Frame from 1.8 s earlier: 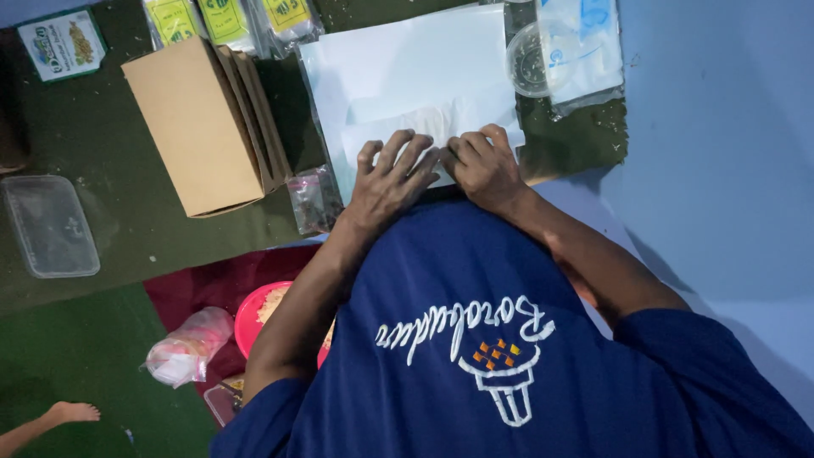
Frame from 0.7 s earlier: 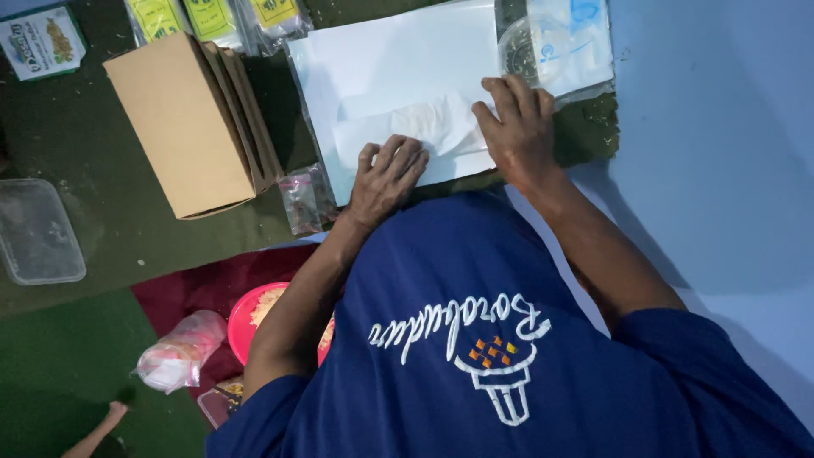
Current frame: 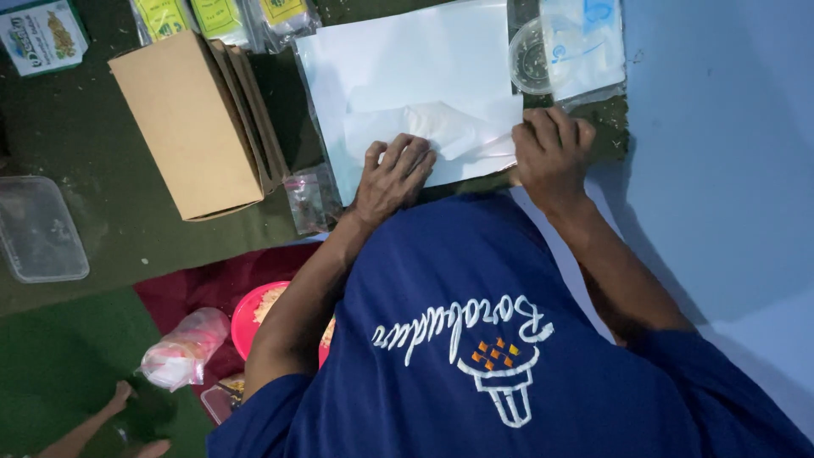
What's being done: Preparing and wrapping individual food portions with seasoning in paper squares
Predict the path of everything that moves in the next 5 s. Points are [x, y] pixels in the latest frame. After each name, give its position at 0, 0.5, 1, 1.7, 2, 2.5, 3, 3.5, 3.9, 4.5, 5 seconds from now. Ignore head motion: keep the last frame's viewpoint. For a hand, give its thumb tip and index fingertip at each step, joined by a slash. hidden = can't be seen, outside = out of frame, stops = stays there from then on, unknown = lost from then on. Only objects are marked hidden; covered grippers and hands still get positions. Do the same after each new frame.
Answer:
left hand: [429, 158]/[433, 157] [432, 160]/[436, 154] [432, 161]/[437, 154] [433, 161]/[438, 152] [434, 162]/[439, 152] [438, 168]/[438, 152] [435, 172]/[435, 154] [439, 172]/[429, 150] [433, 169]/[430, 151] stops
right hand: [516, 125]/[519, 131] [470, 143]/[469, 128] [466, 140]/[465, 137] [504, 126]/[525, 111] [473, 141]/[473, 122] [454, 146]/[461, 120] [453, 146]/[464, 118] [459, 143]/[465, 137] [460, 136]/[462, 115] [472, 127]/[481, 88] [485, 117]/[495, 114]

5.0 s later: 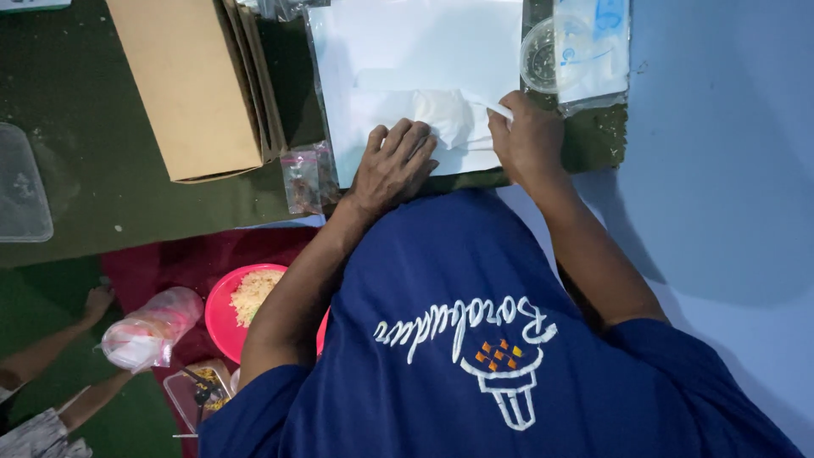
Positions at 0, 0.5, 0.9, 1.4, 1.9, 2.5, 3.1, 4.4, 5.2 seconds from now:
white paper food packet: [438, 117] [438, 118] [430, 118] [420, 116] [404, 125] [402, 128] [397, 135] [403, 128] [418, 124]
left hand: [434, 155]/[437, 139] [433, 154]/[435, 137] [438, 161]/[432, 136] [428, 156]/[427, 141] [372, 182]/[361, 167] [347, 254]/[344, 250] [362, 197]/[359, 196] [391, 126]/[372, 109] [427, 108]/[401, 130]
right hand: [491, 113]/[501, 111] [485, 121]/[493, 113] [444, 118]/[450, 106] [435, 119]/[428, 105] [417, 135]/[416, 104] [411, 134]/[403, 120] [411, 137]/[411, 124] [415, 131]/[412, 118] [423, 124]/[427, 109]

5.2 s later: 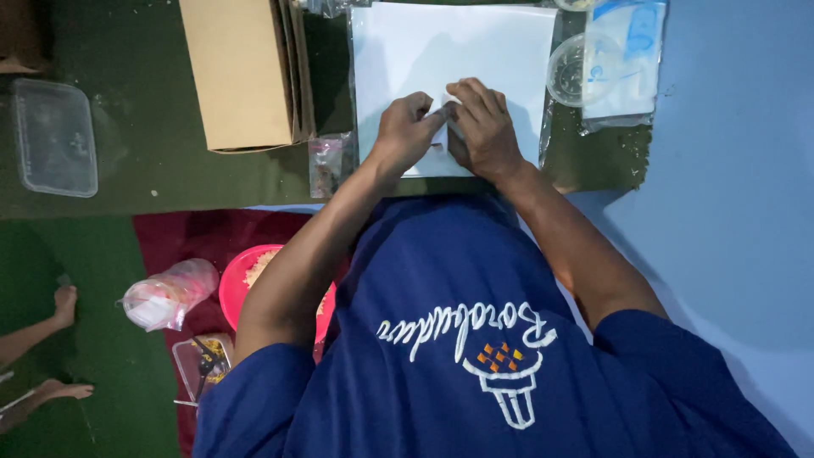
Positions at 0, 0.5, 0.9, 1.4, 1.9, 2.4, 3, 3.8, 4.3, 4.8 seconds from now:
white paper food packet: [440, 120] [475, 109] [479, 118] [456, 126] [469, 119] [464, 118] [469, 115] [461, 122] [465, 116] [429, 148]
left hand: [450, 106]/[424, 124] [471, 82]/[470, 110] [450, 79]/[465, 106] [419, 111]/[428, 100] [452, 148]/[442, 114] [457, 144]/[449, 99] [459, 144]/[449, 100] [437, 154]/[432, 126] [348, 219]/[355, 229] [365, 302]/[368, 304]
right hand: [444, 120]/[450, 106] [491, 106]/[476, 73] [484, 100]/[505, 89] [486, 120]/[484, 121] [508, 112]/[511, 109] [477, 120]/[480, 122] [471, 115]/[490, 85] [483, 109]/[488, 99] [489, 110]/[490, 99] [420, 117]/[409, 101]

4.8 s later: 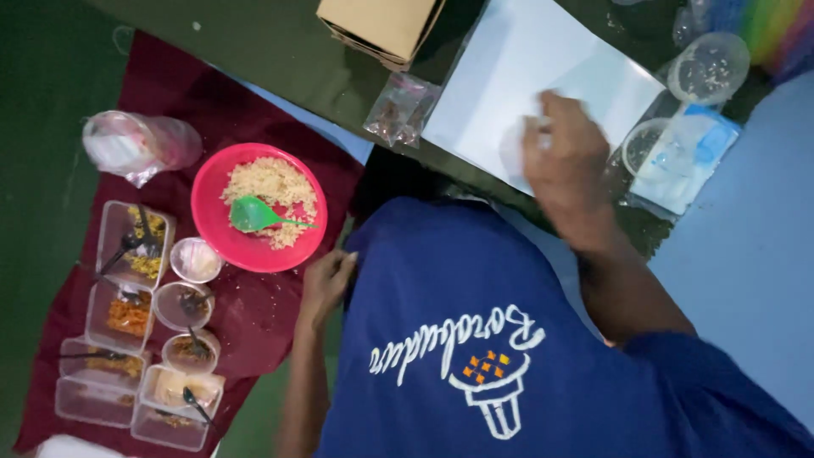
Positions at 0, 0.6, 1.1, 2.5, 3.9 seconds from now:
pink bowl of rice with green scoop: [259, 207] [259, 207] [259, 207] [269, 200] [268, 191]
left hand: [353, 257]/[353, 261] [353, 289]/[355, 294] [339, 280]/[343, 286] [284, 257]/[285, 251] [264, 318]/[265, 315]
right hand: [534, 115]/[539, 95] [338, 178]/[349, 169] [361, 162]/[355, 153] [316, 182]/[290, 146] [316, 189]/[300, 163]

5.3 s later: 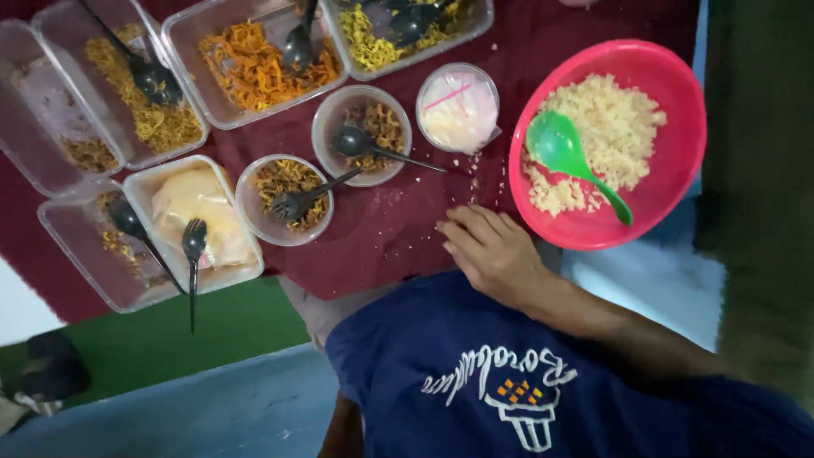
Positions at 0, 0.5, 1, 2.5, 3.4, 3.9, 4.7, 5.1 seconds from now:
left hand: [339, 358]/[332, 348] [305, 349]/[298, 347] [349, 319]/[348, 312] [376, 285]/[371, 277] [387, 270]/[386, 262] [386, 265]/[380, 255] [386, 268]/[382, 258] [380, 265]/[370, 256]
right hand: [441, 242]/[439, 225] [440, 217]/[443, 195] [439, 241]/[433, 226] [424, 232]/[425, 219] [456, 218]/[451, 196] [430, 222]/[432, 207] [431, 247]/[429, 234] [429, 227]/[434, 212]

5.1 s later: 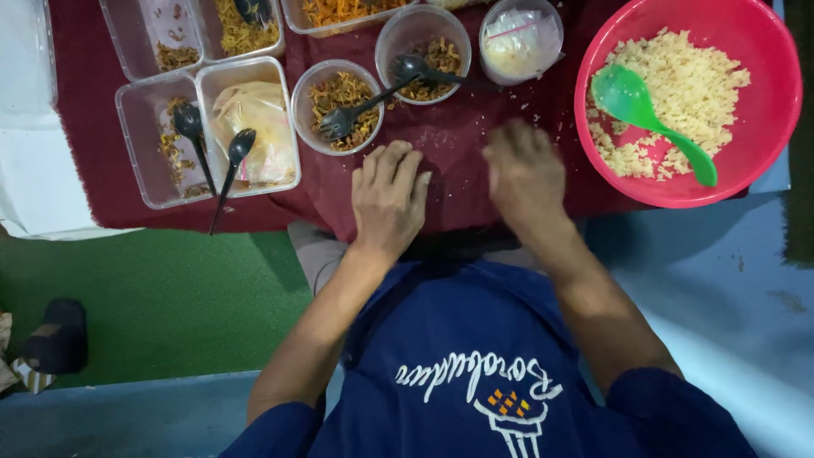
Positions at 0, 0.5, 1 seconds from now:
left hand: [428, 170]/[419, 154] [416, 181]/[411, 167] [417, 180]/[409, 168]
right hand: [485, 146]/[493, 132] [493, 155]/[501, 142] [497, 162]/[505, 153]

